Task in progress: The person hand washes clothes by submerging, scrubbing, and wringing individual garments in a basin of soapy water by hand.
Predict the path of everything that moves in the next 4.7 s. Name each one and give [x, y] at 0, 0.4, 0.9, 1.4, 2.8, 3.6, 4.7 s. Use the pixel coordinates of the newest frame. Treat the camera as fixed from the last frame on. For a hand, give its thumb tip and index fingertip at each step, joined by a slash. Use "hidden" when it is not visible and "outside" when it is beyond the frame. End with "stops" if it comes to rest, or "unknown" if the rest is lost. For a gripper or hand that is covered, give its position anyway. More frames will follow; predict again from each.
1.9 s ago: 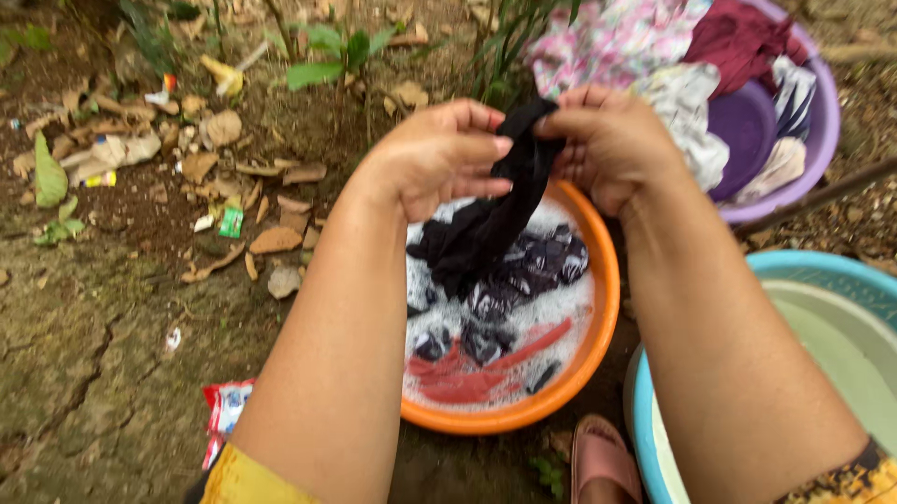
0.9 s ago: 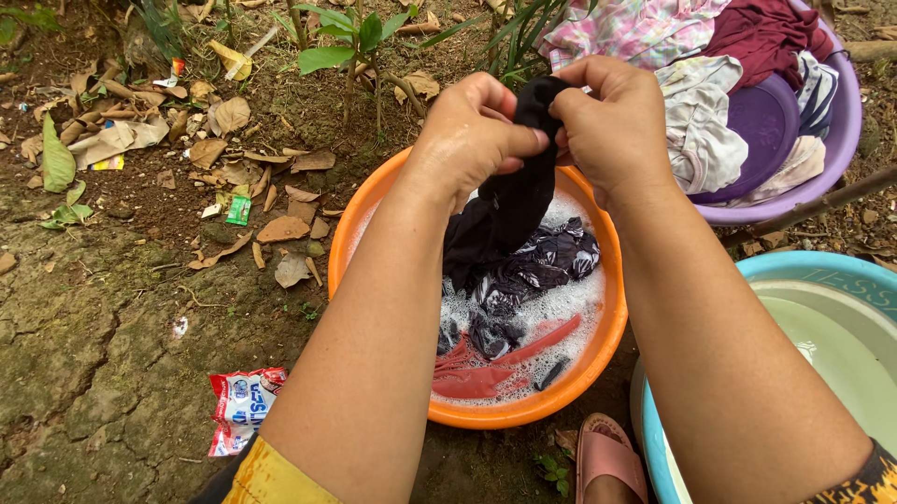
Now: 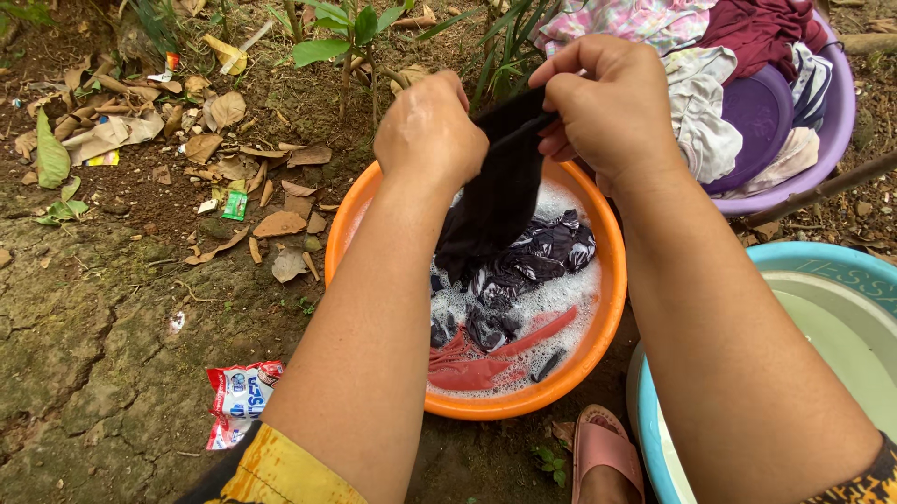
black garment: [500, 182] [488, 183] [517, 116] [527, 137] [548, 144] [503, 197] [504, 198]
left hand: [457, 135]/[460, 109] [478, 90]/[484, 70] [531, 151]/[510, 88] [459, 175]/[459, 181] [509, 188]/[486, 151] [487, 80]/[509, 103] [471, 125]/[416, 124]
right hand: [553, 93]/[535, 84] [560, 90]/[533, 87] [600, 9]/[576, 9] outside [573, 70]/[562, 72] [533, 183]/[542, 171] [570, 96]/[567, 105]

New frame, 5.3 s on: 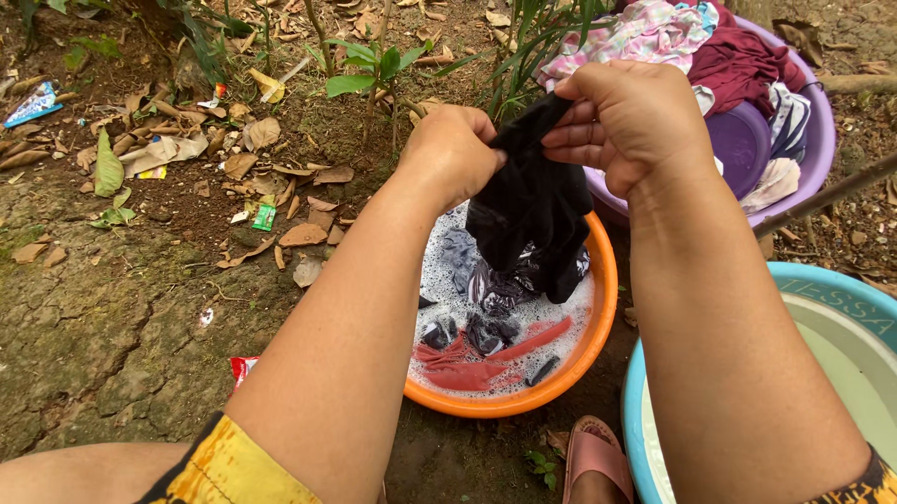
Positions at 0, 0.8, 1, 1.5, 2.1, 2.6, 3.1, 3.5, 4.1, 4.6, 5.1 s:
black garment: [530, 196] [508, 226] [504, 221] [507, 224] [523, 204] [524, 218] [499, 223] [507, 210] [508, 213] [511, 210] [500, 214]
left hand: [502, 160]/[491, 152] [517, 162]/[504, 153] [489, 180]/[475, 154] [494, 157]/[491, 147] [527, 145]/[505, 135] [525, 169]/[511, 165] [507, 126]/[502, 136] [514, 108]/[499, 114] [513, 150]/[508, 153] [491, 122]/[508, 128] [496, 126]/[497, 130]
right hand: [567, 83]/[566, 91] [532, 158]/[537, 153] [544, 161]/[550, 160] [530, 176]/[539, 146] [564, 124]/[550, 133] [556, 118]/[544, 126] [538, 152]/[542, 150] [532, 152]/[543, 155] [543, 121]/[538, 127] [526, 123]/[526, 138] [520, 168]/[531, 168]

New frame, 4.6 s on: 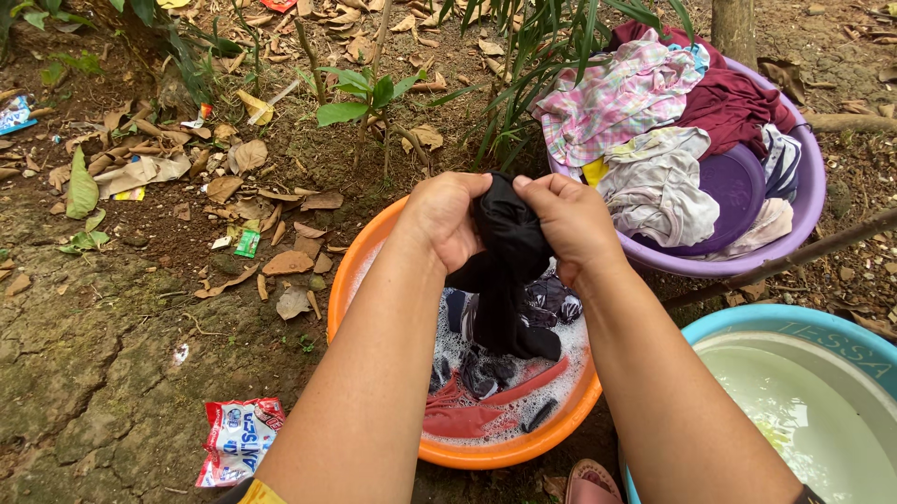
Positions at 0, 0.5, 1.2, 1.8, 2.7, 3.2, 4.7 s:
black garment: [507, 263] [497, 269] [498, 266] [497, 279] [502, 272] [495, 277] [489, 287]
left hand: [488, 175]/[505, 181] [493, 181]/[494, 184] [531, 207]/[513, 202] [498, 187]/[497, 192] [492, 190]/[500, 193] [502, 189]/[495, 185] [520, 272]/[503, 232]
right hand: [524, 179]/[523, 193] [518, 225]/[528, 224] [561, 169]/[567, 174] [531, 213]/[535, 215] [542, 192]/[539, 202] [525, 215]/[531, 211] [570, 165]/[571, 173]

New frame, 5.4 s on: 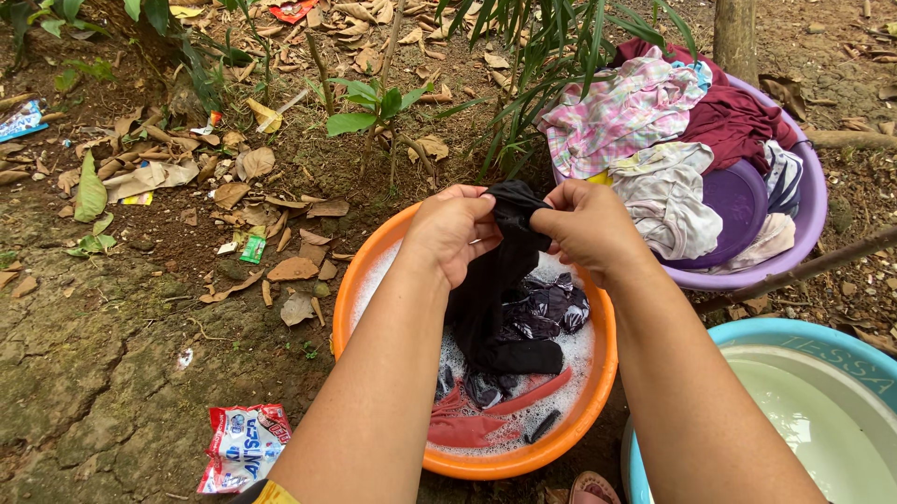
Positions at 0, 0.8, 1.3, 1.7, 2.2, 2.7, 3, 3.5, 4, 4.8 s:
black garment: [493, 277] [504, 270] [497, 275] [489, 276] [489, 273] [500, 274] [505, 270] [502, 281] [496, 311] [474, 316]
left hand: [493, 201]/[493, 197] [495, 203]/[490, 204] [487, 190]/[492, 196] [495, 191]/[488, 196] [494, 200]/[489, 204] [537, 211]/[517, 202] [510, 199]/[502, 198] [492, 219]/[487, 211] [475, 318]/[465, 278] [470, 351]/[459, 330]
right hand: [531, 217]/[540, 216] [554, 198]/[554, 208] [541, 201]/[549, 202] [513, 211]/[530, 216] [551, 195]/[552, 199] [571, 161]/[568, 164] [549, 178]/[557, 166] [541, 239]/[538, 227] [505, 286]/[489, 281] [512, 343]/[491, 322]

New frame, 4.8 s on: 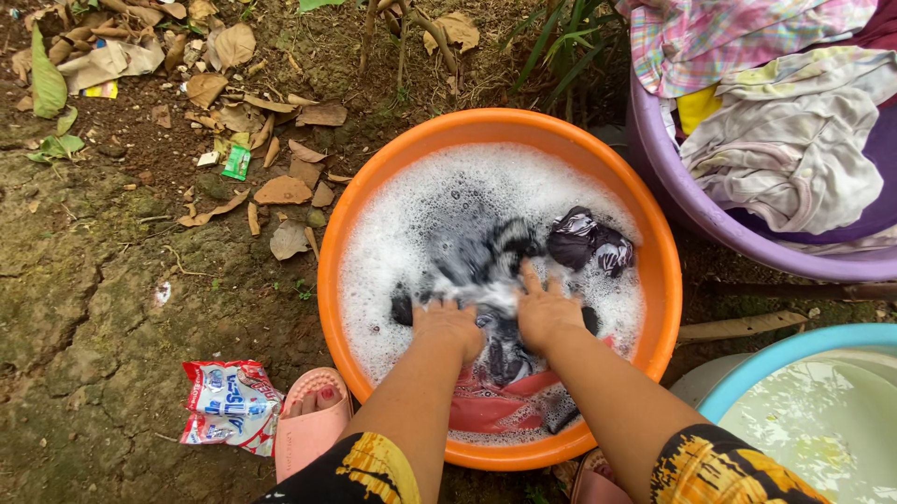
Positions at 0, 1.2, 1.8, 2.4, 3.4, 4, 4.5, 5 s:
black garment: [491, 287] [501, 245] [527, 248] [479, 305] [519, 208] [515, 217] [536, 234] [472, 274]
left hand: [480, 334]/[471, 302] [490, 195]/[499, 210] [547, 164]/[512, 192] [437, 319]/[450, 287] [499, 172]/[482, 183] [505, 160]/[511, 185] [534, 177]/[533, 199] [455, 302]/[450, 281]
right hand: [534, 324]/[511, 293] [492, 181]/[511, 186] [575, 178]/[582, 170] [508, 328]/[493, 297] [545, 155]/[531, 164] [515, 169]/[516, 167] [560, 189]/[565, 201] [508, 294]/[489, 267]

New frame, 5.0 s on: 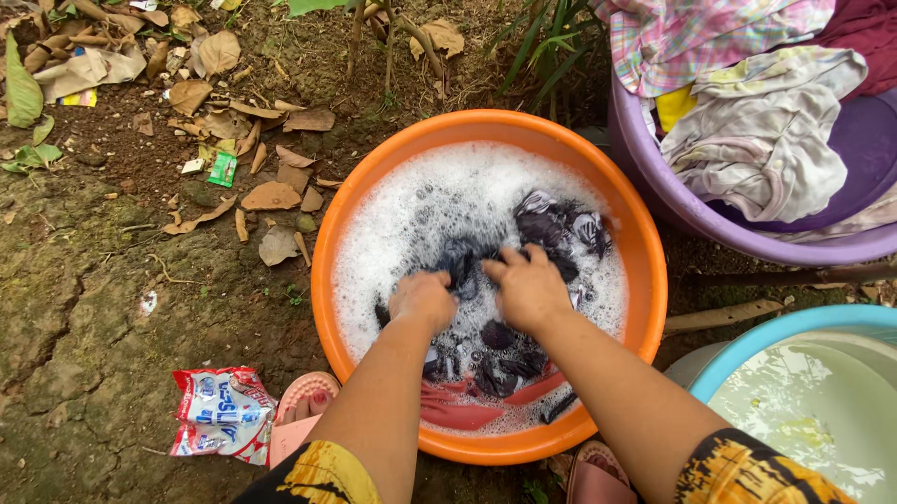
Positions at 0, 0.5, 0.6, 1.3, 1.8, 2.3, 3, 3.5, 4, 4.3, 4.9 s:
black garment: [469, 273] [509, 251] [524, 224] [477, 199] [534, 186] [532, 214] [483, 298] [494, 231] [482, 222] [540, 231] [541, 223]
left hand: [453, 300]/[448, 280] [509, 230]/[492, 224] [545, 196]/[521, 193] [450, 170]/[469, 178] [507, 150]/[515, 183] [542, 150]/[531, 170] [467, 331]/[470, 295] [466, 214]/[487, 226] [462, 201]/[500, 206] [518, 178]/[539, 186] [534, 166]/[553, 183]
right hand: [506, 291]/[486, 265] [511, 282]/[508, 253] [518, 250]/[510, 237] [453, 201]/[474, 217] [520, 180]/[519, 189] [575, 172]/[572, 194] [527, 311]/[503, 286] [492, 176]/[491, 188] [447, 212]/[472, 215] [537, 138]/[546, 164] [557, 122]/[564, 147]

